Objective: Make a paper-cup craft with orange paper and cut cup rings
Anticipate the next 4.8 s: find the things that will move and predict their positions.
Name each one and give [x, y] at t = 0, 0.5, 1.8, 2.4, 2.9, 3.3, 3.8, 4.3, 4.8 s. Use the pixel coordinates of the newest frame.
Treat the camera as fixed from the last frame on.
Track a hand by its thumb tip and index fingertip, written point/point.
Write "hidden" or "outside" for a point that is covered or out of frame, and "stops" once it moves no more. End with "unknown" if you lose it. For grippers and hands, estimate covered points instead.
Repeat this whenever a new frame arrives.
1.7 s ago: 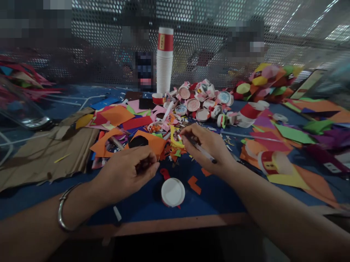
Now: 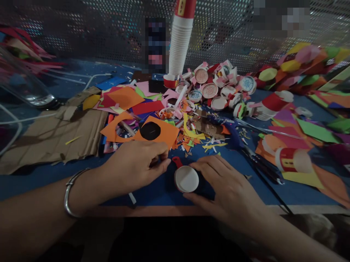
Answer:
white cup base with orange paper face and red trim: [186, 179] [183, 162] [182, 165] [179, 162] [180, 154] [177, 142] [173, 139] stops
blue hot glue gun: [230, 128] [230, 128] [230, 128] [230, 128] [230, 128] [233, 125] [251, 113] [241, 113] [241, 118]
left hand: [167, 160]/[161, 163] [184, 162]/[179, 164] [182, 158]/[176, 156] [180, 157]/[175, 147] [180, 150]/[174, 150] [175, 140]/[169, 141] [172, 133]/[171, 137] [174, 140]/[173, 139] [171, 150]/[172, 136]
right hand: [186, 190]/[188, 169] [183, 173]/[189, 151] [199, 176]/[199, 180] [238, 170]/[237, 173] [236, 138]/[240, 138] [233, 131]/[237, 133] [257, 109]/[247, 123] [236, 119]/[236, 129] [227, 128]/[234, 142]

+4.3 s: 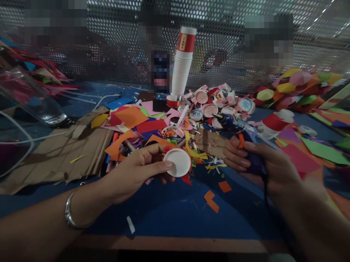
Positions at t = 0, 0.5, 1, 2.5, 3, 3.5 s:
white cup base with orange paper face and red trim: [177, 162] [177, 164] [181, 163] [173, 170] stops
blue hot glue gun: [243, 137] [244, 141] [234, 148] [229, 159] stops
left hand: [177, 163]/[177, 161] [175, 173]/[175, 158] [184, 175]/[177, 144] [176, 159]/[164, 145] stops
right hand: [239, 143]/[240, 152] [231, 152]/[239, 165] [218, 162]/[236, 173] [215, 170]/[212, 176] [213, 171]/[207, 169] [212, 170]/[216, 180]

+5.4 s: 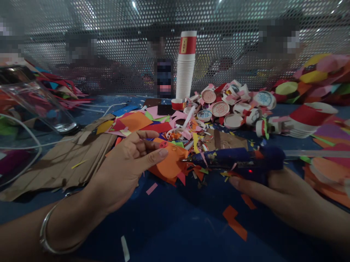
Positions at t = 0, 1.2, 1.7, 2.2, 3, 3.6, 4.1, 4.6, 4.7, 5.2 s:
white cup base with orange paper face and red trim: [171, 162] [171, 161] [179, 185] [184, 191] [189, 197] [190, 194] [188, 192] [184, 188] [183, 187] [182, 182]
blue hot glue gun: [245, 162] [252, 152] [261, 146] [258, 157] stops
small orange paper piece: [248, 202] [248, 202] [248, 202] [248, 202] [254, 203] [239, 196] [228, 184] hidden hidden hidden
small orange paper piece: hidden hidden hidden hidden hidden [237, 192] [215, 197] stops
left hand: [173, 151]/[159, 137] [169, 148]/[157, 135] [184, 168]/[172, 149] [190, 179]/[177, 150] [191, 188]/[184, 157] [190, 185]/[182, 154] [189, 184]/[182, 154] [185, 178]/[178, 151] [186, 177]/[178, 151] [182, 170]/[175, 147]
right hand: [226, 175]/[219, 177] [230, 165]/[233, 172] [252, 146]/[274, 175] [258, 173]/[266, 172] [251, 198]/[258, 201] [239, 196]/[244, 197] [231, 188]/[226, 184] [211, 189]/[207, 188] [211, 189]/[206, 188] [214, 185]/[213, 189]

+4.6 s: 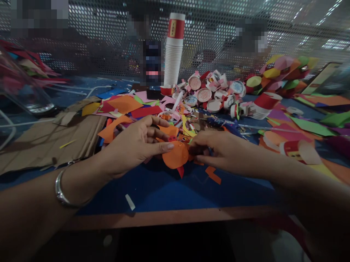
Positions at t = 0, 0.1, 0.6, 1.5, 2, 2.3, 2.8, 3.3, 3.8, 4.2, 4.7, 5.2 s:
white cup base with orange paper face and red trim: [175, 154] [175, 154] [173, 151] [174, 149] [173, 148] [174, 152] [175, 164] [177, 196] [178, 189] [178, 189] [173, 158] [175, 168]
small orange paper piece: hidden hidden hidden hidden hidden hidden [193, 148] [188, 151] [189, 139] [191, 139] [195, 156] [186, 161]
left hand: [176, 145]/[169, 127] [177, 144]/[169, 126] [174, 140]/[166, 124] [175, 137]/[167, 123] [176, 136]/[167, 123] [178, 141]/[169, 126] [180, 150]/[176, 133] [190, 178]/[187, 161] [187, 174]/[191, 150] [187, 173]/[191, 149] [181, 146]/[172, 131] [183, 153]/[175, 137]
right hand: [196, 156]/[192, 156] [195, 156]/[192, 156] [198, 151]/[197, 155] [201, 153]/[196, 154] [197, 150]/[191, 148] [197, 148]/[193, 149] [194, 148]/[193, 143] [192, 154]/[187, 145] [189, 142]/[188, 139] [191, 144]/[196, 143] [191, 155]/[197, 154] [186, 168]/[190, 160]

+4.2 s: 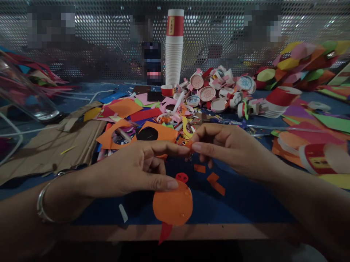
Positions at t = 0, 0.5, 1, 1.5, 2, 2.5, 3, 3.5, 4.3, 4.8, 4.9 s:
white cup base with orange paper face and red trim: [173, 202] [170, 166] [172, 178] [172, 182] [172, 184] [172, 186] [173, 184] [177, 176] [176, 154] [174, 147] [173, 145]
small orange paper piece: [189, 145] [193, 164] [184, 170] [183, 173] [183, 175] [182, 179] [183, 177] [186, 170] [187, 143] [184, 135] [183, 133]
left hand: [183, 186]/[189, 155] [177, 153]/[170, 136] [180, 162]/[173, 142] [181, 169]/[175, 145] [182, 168]/[175, 145] [183, 170]/[177, 146] [182, 167]/[177, 144] [183, 170]/[178, 158] [175, 156]/[167, 149] [175, 150]/[163, 142] [175, 148]/[163, 141]
right hand: [189, 151]/[195, 149] [189, 163]/[195, 162] [184, 178]/[188, 168] [185, 180]/[188, 172] [183, 176]/[187, 172] [182, 185]/[186, 173] [182, 183]/[186, 170] [184, 168]/[188, 162] [221, 135]/[226, 140] [208, 172]/[207, 172] [200, 168]/[197, 166]

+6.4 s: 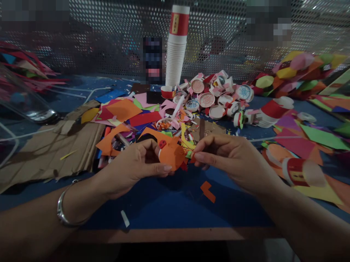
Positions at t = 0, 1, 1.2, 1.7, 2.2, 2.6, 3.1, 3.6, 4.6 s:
white cup base with orange paper face and red trim: [172, 156] [176, 168] [176, 168] [177, 170] [177, 170] [178, 170] [180, 173] [182, 182] [176, 165]
small orange paper piece: [173, 143] [173, 150] [172, 150] [172, 152] [173, 151] [174, 150] [179, 154] [184, 161] [171, 147]
small orange paper piece: [193, 158] [186, 154] [186, 154] [187, 156] [189, 154] [190, 155] [191, 158] [190, 157] [189, 153]
left hand: [178, 169]/[166, 155] [189, 189]/[182, 167] [190, 191]/[181, 170] [189, 190]/[185, 170] [188, 189]/[184, 170] [190, 190]/[182, 171] [190, 196]/[183, 175] [193, 208]/[191, 183] [184, 181]/[171, 156]
right hand: [190, 156]/[195, 155] [186, 152]/[189, 154] [184, 154]/[188, 151] [182, 157]/[187, 151] [185, 154]/[187, 152] [185, 154]/[187, 152] [185, 155]/[185, 152] [178, 165]/[181, 157] [183, 168]/[186, 148]

